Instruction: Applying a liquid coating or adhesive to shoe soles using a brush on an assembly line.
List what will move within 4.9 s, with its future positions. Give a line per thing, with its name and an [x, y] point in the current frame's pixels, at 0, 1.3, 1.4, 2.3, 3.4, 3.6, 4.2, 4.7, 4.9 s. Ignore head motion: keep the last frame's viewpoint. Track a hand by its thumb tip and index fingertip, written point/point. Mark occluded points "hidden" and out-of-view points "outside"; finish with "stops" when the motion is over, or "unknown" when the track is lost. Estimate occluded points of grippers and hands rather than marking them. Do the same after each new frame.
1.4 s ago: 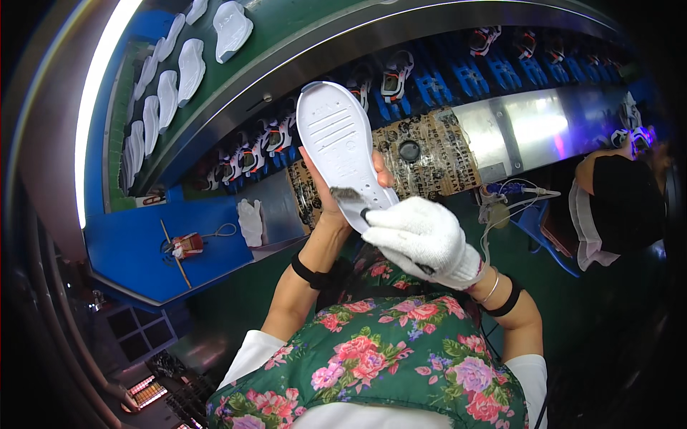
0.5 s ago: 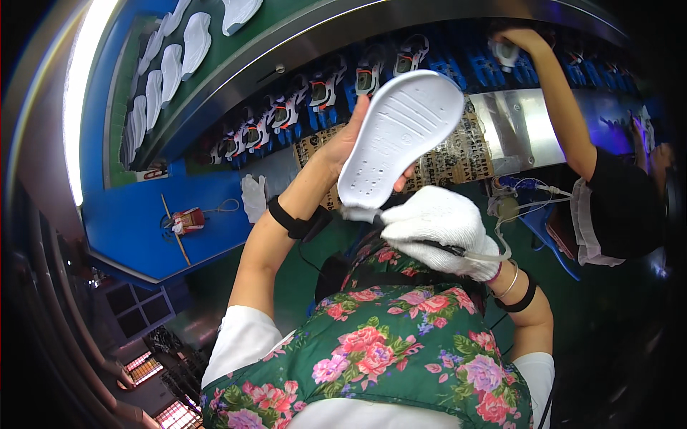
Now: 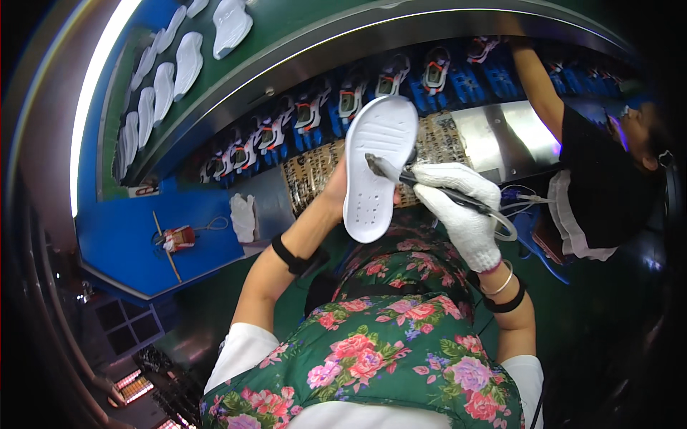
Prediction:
black-handled glue brush with tube: [427, 186] [417, 181] [413, 197] [431, 185] [433, 246] [441, 217] [422, 245] [436, 224] [460, 188]
white shoe sole: [376, 169] [404, 168] [398, 166] [374, 140] [388, 135] [402, 140] [410, 128] [405, 130] [413, 152]
left hand: [350, 135]/[401, 150] [367, 173]/[415, 165] [365, 172]/[414, 163] [342, 145]/[403, 128] [335, 136]/[415, 127] [347, 133]/[420, 133] [353, 128]/[428, 125] [360, 124]/[422, 124] [378, 142]/[423, 144]
right hand: [421, 194]/[422, 178] [423, 206]/[412, 184] [420, 212]/[412, 192] [424, 202]/[423, 186] [426, 253]/[423, 242] [434, 232]/[433, 222] [417, 258]/[414, 252] [427, 235]/[424, 221] [453, 194]/[449, 180]

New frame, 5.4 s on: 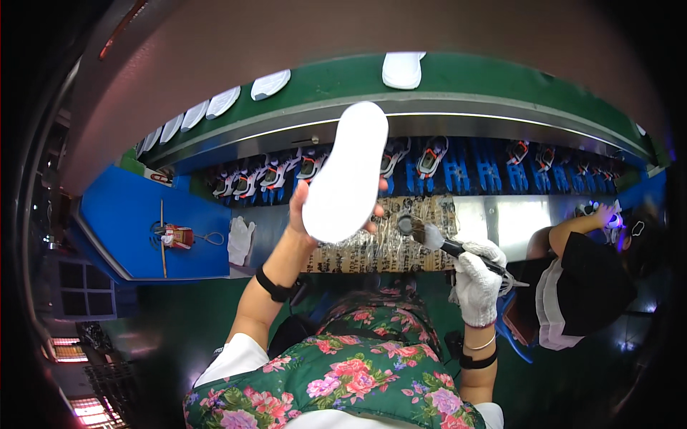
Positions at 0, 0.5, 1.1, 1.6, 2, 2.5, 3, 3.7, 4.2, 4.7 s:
black-handled glue brush with tube: [464, 253] [448, 256] [465, 259] [465, 235] [477, 233] [474, 229] [449, 255] [447, 280] [452, 275] [436, 294]
white shoe sole: [403, 68] [403, 68] [403, 96] [429, 217] [455, 235] [464, 239] [456, 229] [477, 221] [469, 217] [477, 218]
left hand: [293, 174]/[368, 159] [329, 77]/[362, 79] [372, 129]/[359, 118] [398, 228]/[423, 227] [382, 203]/[452, 219] [381, 207]/[445, 213] [377, 199]/[421, 194] [385, 187]/[454, 205] [375, 177]/[443, 195] [396, 165]/[458, 195]
right hand: [459, 262]/[466, 246] [446, 257]/[448, 247] [466, 258]/[468, 248] [464, 239]/[467, 221] [469, 238]/[476, 223] [460, 243]/[469, 223] [445, 265]/[450, 252] [440, 287]/[445, 279] [445, 284]/[450, 278] [433, 308]/[433, 297]

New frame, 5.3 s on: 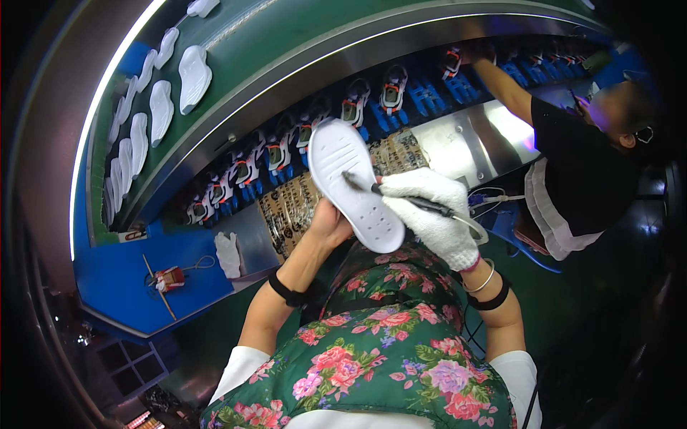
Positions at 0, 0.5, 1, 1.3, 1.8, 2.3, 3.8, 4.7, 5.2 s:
black-handled glue brush with tube: [399, 196] [407, 208] [403, 188] [399, 185] [375, 210] [390, 202] [394, 232] [444, 170] [461, 175]
white shoe sole: [352, 188] [358, 182] [376, 185] [364, 186] [346, 157] [339, 149] [354, 132] hidden hidden
left hand: [339, 172]/[367, 160] [311, 184]/[361, 171] [338, 186]/[383, 176] [327, 188]/[372, 175] [312, 159]/[367, 139] [303, 149]/[357, 125] [316, 127]/[373, 122] [220, 76]/[264, 44] outside
right hand: [392, 202]/[390, 188] [398, 218]/[399, 204] [406, 199]/[392, 170] [395, 205]/[391, 187] [375, 222]/[366, 211] [384, 215]/[380, 203] [391, 240]/[385, 229] [440, 173]/[439, 162] [458, 175]/[458, 165]

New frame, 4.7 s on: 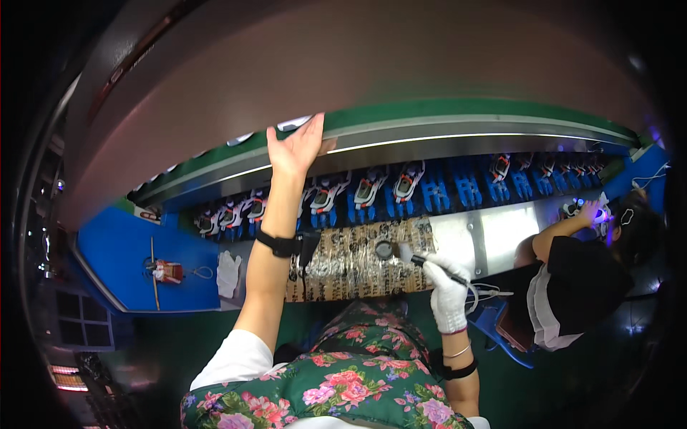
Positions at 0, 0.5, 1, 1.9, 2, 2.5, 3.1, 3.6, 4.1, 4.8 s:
black-handled glue brush with tube: [432, 266] [447, 272] [449, 283] [449, 282] [453, 279] [440, 265] [435, 267] [413, 280] [424, 281] [409, 302]
white shoe sole: hidden hidden [398, 63] [347, 151] [351, 171] [395, 260] [392, 267] [389, 261] [381, 246] [384, 235]
left hand: [269, 123]/[314, 108] [433, 88]/[417, 61] [379, 87]/[372, 78] [334, 190]/[318, 171] [354, 210]/[318, 172] [349, 238]/[409, 241] [353, 244]/[406, 241] [352, 236]/[398, 235] [343, 225]/[404, 234] [346, 208]/[407, 225]
right hand: [427, 268]/[429, 258] [444, 272]/[446, 263] [444, 282]/[444, 274] [448, 282]/[449, 271] [451, 279]/[451, 267] [431, 273]/[436, 258] [424, 270]/[429, 256] [408, 293]/[408, 280] [419, 292]/[420, 280] [403, 313]/[401, 304]

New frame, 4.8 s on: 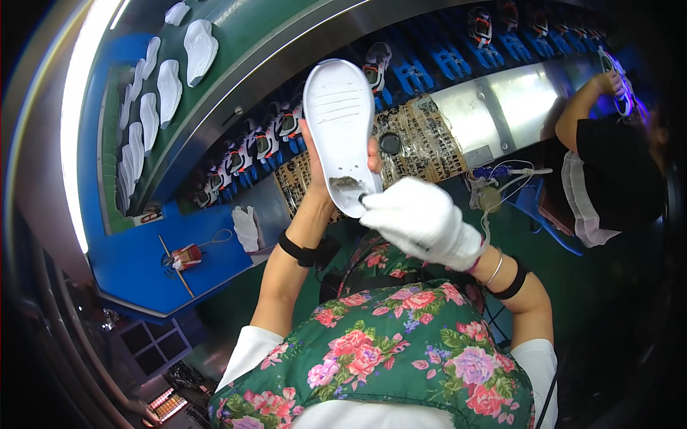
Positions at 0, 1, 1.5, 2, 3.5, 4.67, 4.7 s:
black-handled glue brush with tube: [384, 211] [431, 189] [439, 158] [425, 162] [410, 208] [432, 132] [426, 140]
white shoe sole: [342, 137] [382, 163] [393, 147] [388, 151] [368, 114] [388, 142] [385, 142]
left hand: [289, 125]/[364, 117] [350, 147]/[382, 140] [353, 149]/[411, 138] [347, 154]/[399, 144] [312, 117]/[391, 104] [339, 135]/[396, 129] [339, 136]/[395, 130]
right hand: [383, 225]/[372, 217] [421, 195]/[420, 183] [432, 170]/[432, 147] [421, 182]/[416, 159] [401, 219]/[398, 205] [425, 154]/[419, 140] [422, 156]/[414, 143]

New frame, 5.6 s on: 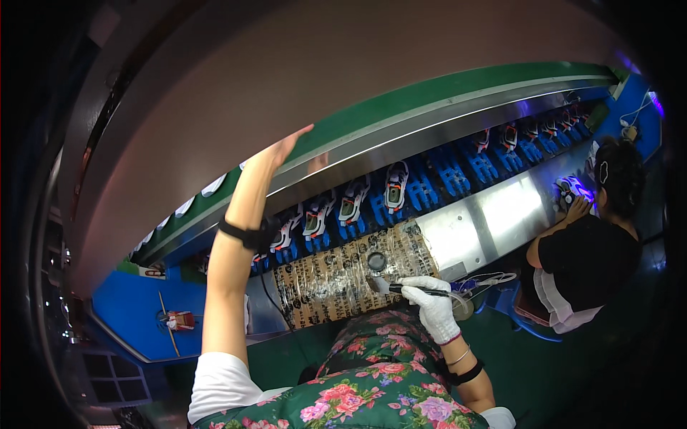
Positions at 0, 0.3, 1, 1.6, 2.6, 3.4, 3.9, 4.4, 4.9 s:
black-handled glue brush with tube: [410, 290] [419, 286] [432, 285] [447, 277] [409, 271] [396, 284] [415, 278] [391, 316] [403, 305]
white shoe sole: hidden hidden hidden [310, 172] [374, 274] [385, 274] [380, 273] [366, 258] [358, 251]
left hand: [292, 101]/[296, 96] [284, 101]/[280, 87] [332, 92]/[326, 78] [261, 210]/[253, 203] [332, 257]/[393, 275] [331, 260]/[393, 248] [338, 257]/[392, 249] [326, 249]/[390, 252] [317, 242]/[380, 240]
right hand: [406, 291]/[404, 282] [413, 289]/[412, 280] [429, 287]/[426, 279] [444, 278]/[444, 270] [401, 283]/[401, 268] [394, 293]/[387, 281] [410, 287]/[409, 274] [390, 323]/[385, 318] [400, 315]/[395, 306]

